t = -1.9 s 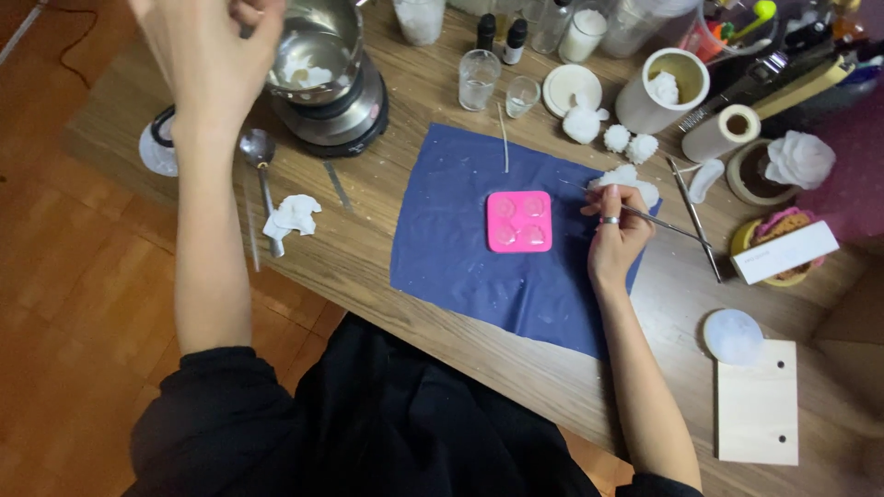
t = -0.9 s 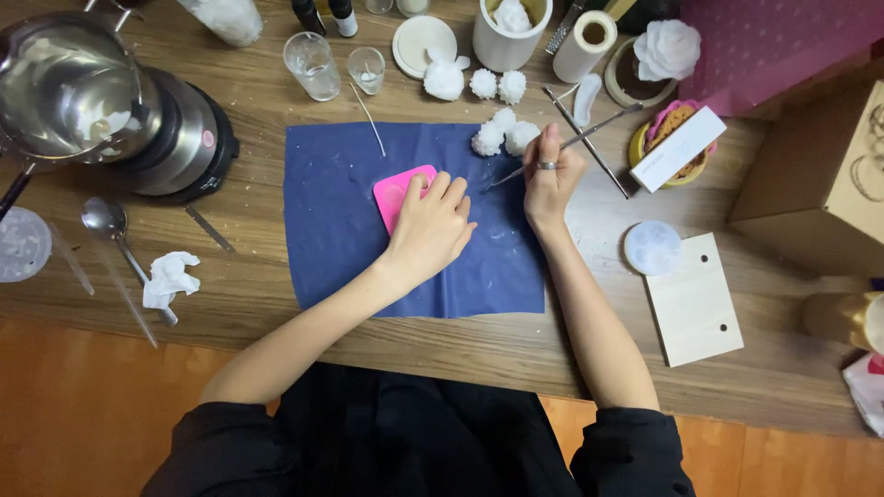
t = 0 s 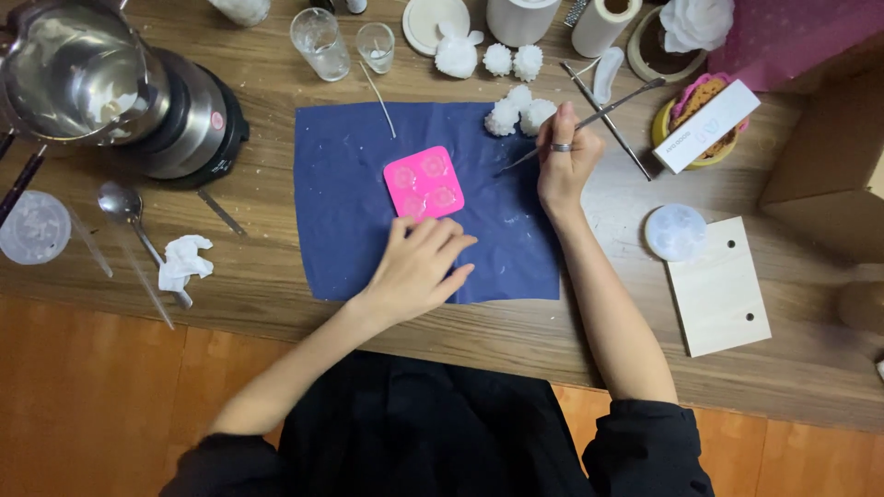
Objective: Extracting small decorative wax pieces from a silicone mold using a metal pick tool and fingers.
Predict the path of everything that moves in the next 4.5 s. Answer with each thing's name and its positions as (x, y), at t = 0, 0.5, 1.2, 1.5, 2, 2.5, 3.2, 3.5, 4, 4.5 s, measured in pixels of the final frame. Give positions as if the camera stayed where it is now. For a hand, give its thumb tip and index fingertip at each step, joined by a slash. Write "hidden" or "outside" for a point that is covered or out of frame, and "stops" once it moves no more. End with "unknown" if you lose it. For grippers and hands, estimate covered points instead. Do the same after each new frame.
metal pick tool: (579, 127) (577, 127) (578, 125) (577, 126) (576, 122) (558, 145) (556, 139) (535, 104) (173, 34) (153, 116)
left hand: (471, 267)/(468, 242) (443, 274)/(445, 252) (467, 254)/(472, 238) (474, 242)/(472, 241) (467, 223)/(467, 229) (226, 112)/(254, 128) (24, 63)/(2, 87) outside outside (52, 92)/(62, 123)
right hand: (565, 105)/(533, 146) (564, 105)/(532, 145) (563, 107)/(535, 153) (564, 106)/(533, 152) (562, 101)/(534, 151) (566, 109)/(537, 153) (576, 105)/(547, 143) (506, 77)/(474, 100) (129, 41)/(141, 36) (96, 110)/(136, 123)

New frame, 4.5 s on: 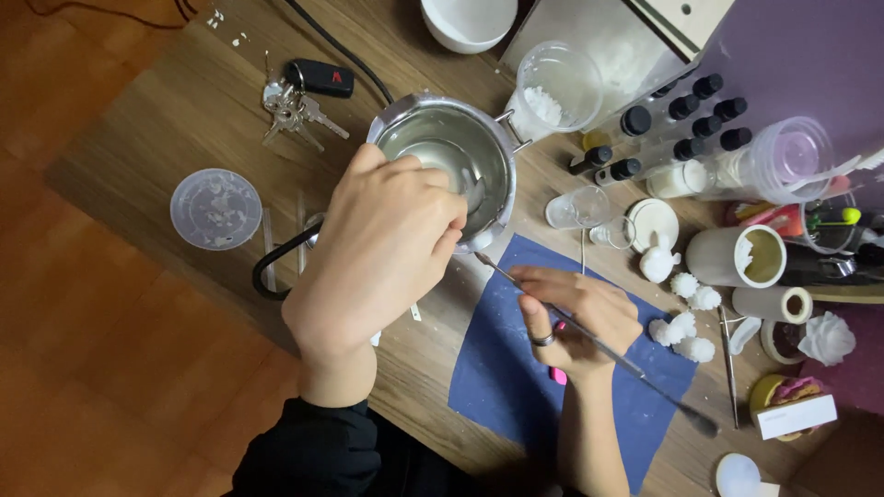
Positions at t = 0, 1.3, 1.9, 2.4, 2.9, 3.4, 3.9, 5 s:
metal pick tool: (591, 338) (573, 329) (594, 324) (606, 324) (622, 298) (627, 300) (612, 336) (458, 295)
left hand: (454, 216)/(444, 243) (440, 228)/(426, 267) (452, 230)/(426, 258) (431, 186)/(434, 220) (449, 232)/(440, 261) (455, 218)/(415, 251) (436, 207)/(405, 259) (343, 164)/(342, 183)
right hand: (528, 290)/(526, 294) (508, 288)/(514, 288) (530, 282)/(532, 278) (543, 279)/(549, 277) (551, 272)/(553, 267) (557, 274)/(560, 269) (549, 287)/(531, 268) (409, 308)/(438, 302)

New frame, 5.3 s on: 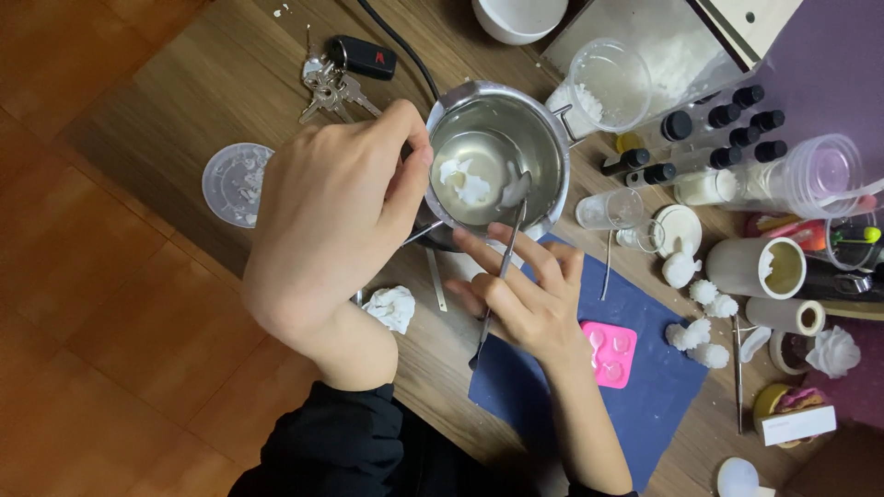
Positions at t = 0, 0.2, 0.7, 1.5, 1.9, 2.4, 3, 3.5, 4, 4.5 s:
metal pick tool: (500, 280) (501, 277) (511, 269) (589, 273) (444, 281) (417, 284) (468, 291) (587, 231) (602, 211) (635, 271)
steel melting pot with black handle: (493, 160) (493, 160) (494, 157) (496, 167) (491, 179) (491, 196) (486, 198) (499, 195) (500, 181) (492, 165)
left hand: (417, 144)/(409, 162) (417, 145)/(411, 163) (410, 144)/(406, 163) (397, 183)/(393, 208) (365, 302)/(348, 251) (353, 287)/(356, 272) (349, 293)/(349, 272) (487, 304)/(491, 256) (441, 158)/(467, 160) (400, 157)/(399, 150)
right hand: (449, 276)/(492, 295) (449, 268)/(491, 289) (460, 267)/(498, 280) (535, 248)/(552, 251) (393, 282)/(399, 273) (379, 272)/(387, 282) (419, 279)/(436, 280) (524, 213)/(541, 205) (537, 191)/(546, 194) (613, 230)/(602, 223)

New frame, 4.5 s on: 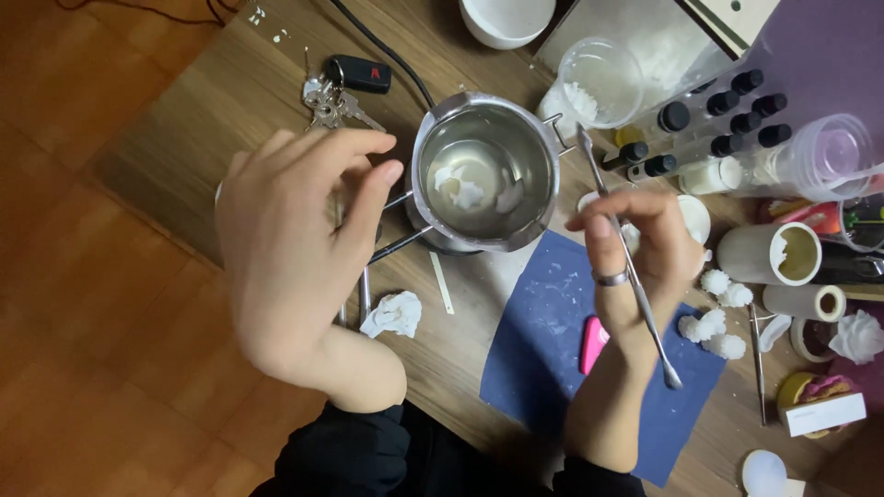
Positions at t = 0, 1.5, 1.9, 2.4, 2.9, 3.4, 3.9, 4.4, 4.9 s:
metal pick tool: (626, 258) (608, 355) (607, 351) (609, 350) (603, 348) (588, 338) (572, 337) (579, 331) (592, 327)
left hand: (390, 162)/(390, 156) (510, 249)/(494, 252) (508, 248)/(493, 251) (497, 240)/(484, 258) (498, 238)/(482, 263) stops
right hand: (600, 219)/(592, 214) (573, 319)/(551, 291) (575, 313)/(550, 288) (575, 310)/(550, 285) (570, 310)/(548, 286) (563, 304)/(541, 282) (551, 303)/(532, 286) (559, 299)/(540, 282) (573, 293)/(548, 279)

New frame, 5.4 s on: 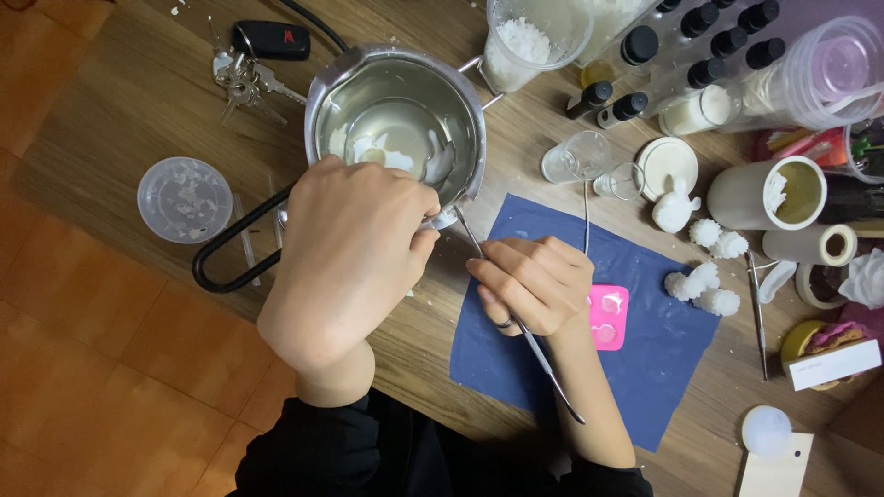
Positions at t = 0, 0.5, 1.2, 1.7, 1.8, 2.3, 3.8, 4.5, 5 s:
metal pick tool: (517, 316) (510, 318) (531, 305) (537, 306) (548, 302) (593, 268) (628, 266) (724, 313) outside
left hand: (430, 220)/(405, 248) (431, 220)/(405, 247) (433, 222)/(403, 239) (435, 220)/(401, 232) (437, 222)/(403, 223) (478, 235)/(455, 217) (387, 117)/(371, 153) (386, 120)/(397, 119) (634, 247)/(624, 278)
right hand: (493, 284)/(473, 264) (483, 286)/(466, 269) (501, 267)/(477, 251) (497, 268)/(471, 257) (507, 260)/(478, 253) (578, 248)/(535, 253) (614, 239)/(572, 239) (730, 270)/(664, 250) outside/(839, 388)

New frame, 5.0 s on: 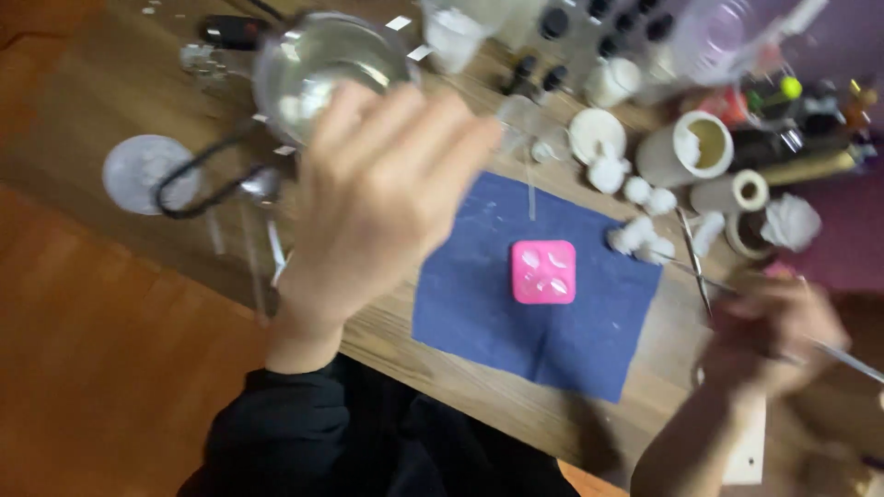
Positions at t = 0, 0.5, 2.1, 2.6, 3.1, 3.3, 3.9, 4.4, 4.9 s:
metal pick tool: (787, 329) (658, 357) (662, 302) (694, 326) (687, 356) (613, 332) (621, 353) (646, 341) (644, 353)
left hand: (494, 114)/(490, 141) (562, 228)/(569, 229) (553, 311)/(598, 254) unknown
right hand: (795, 317)/(746, 302) (644, 315)/(647, 299) (646, 321)/(651, 294) (722, 324)/(683, 336) (725, 340)/(676, 350) (644, 329)/(611, 322) (711, 360)/(590, 331) (719, 392)/(634, 350) (711, 373)/(649, 345)

